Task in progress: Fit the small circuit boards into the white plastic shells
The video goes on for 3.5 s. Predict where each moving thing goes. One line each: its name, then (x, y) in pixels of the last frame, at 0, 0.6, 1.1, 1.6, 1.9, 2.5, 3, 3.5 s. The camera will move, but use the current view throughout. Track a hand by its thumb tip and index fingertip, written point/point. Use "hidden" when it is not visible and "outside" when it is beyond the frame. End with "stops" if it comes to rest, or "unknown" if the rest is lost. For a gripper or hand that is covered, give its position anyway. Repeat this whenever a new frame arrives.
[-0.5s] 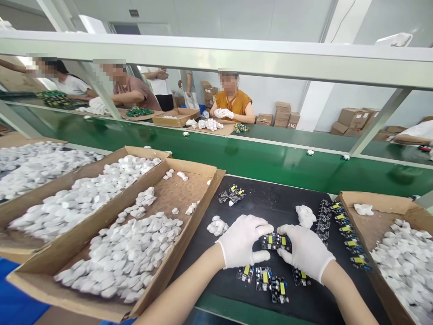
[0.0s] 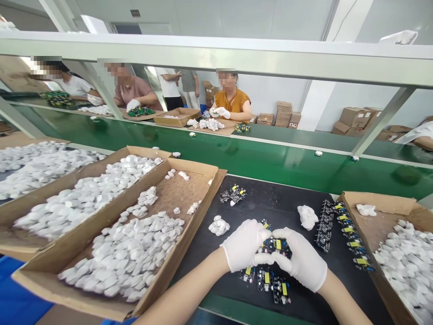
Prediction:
black circuit board with yellow transformer: (279, 246) (289, 234) (282, 248) (280, 246) (281, 252) (279, 237) (309, 254) (304, 273)
black circuit board with yellow transformer: (267, 246) (282, 232) (271, 246) (266, 241) (267, 249) (264, 242) (293, 256) hidden
left hand: (279, 265)/(267, 240) (273, 267)/(273, 240) (279, 264)/(277, 239) (274, 256)/(272, 231) (278, 266)/(273, 241) (272, 248)/(273, 238) (300, 269)/(304, 253) (306, 261)/(306, 232)
right hand: (274, 252)/(273, 237) (282, 236)/(281, 224) (267, 255)/(270, 233) (269, 253)/(276, 238) (270, 262)/(276, 245) (284, 237)/(273, 236) (305, 256)/(304, 239) (312, 253)/(303, 247)

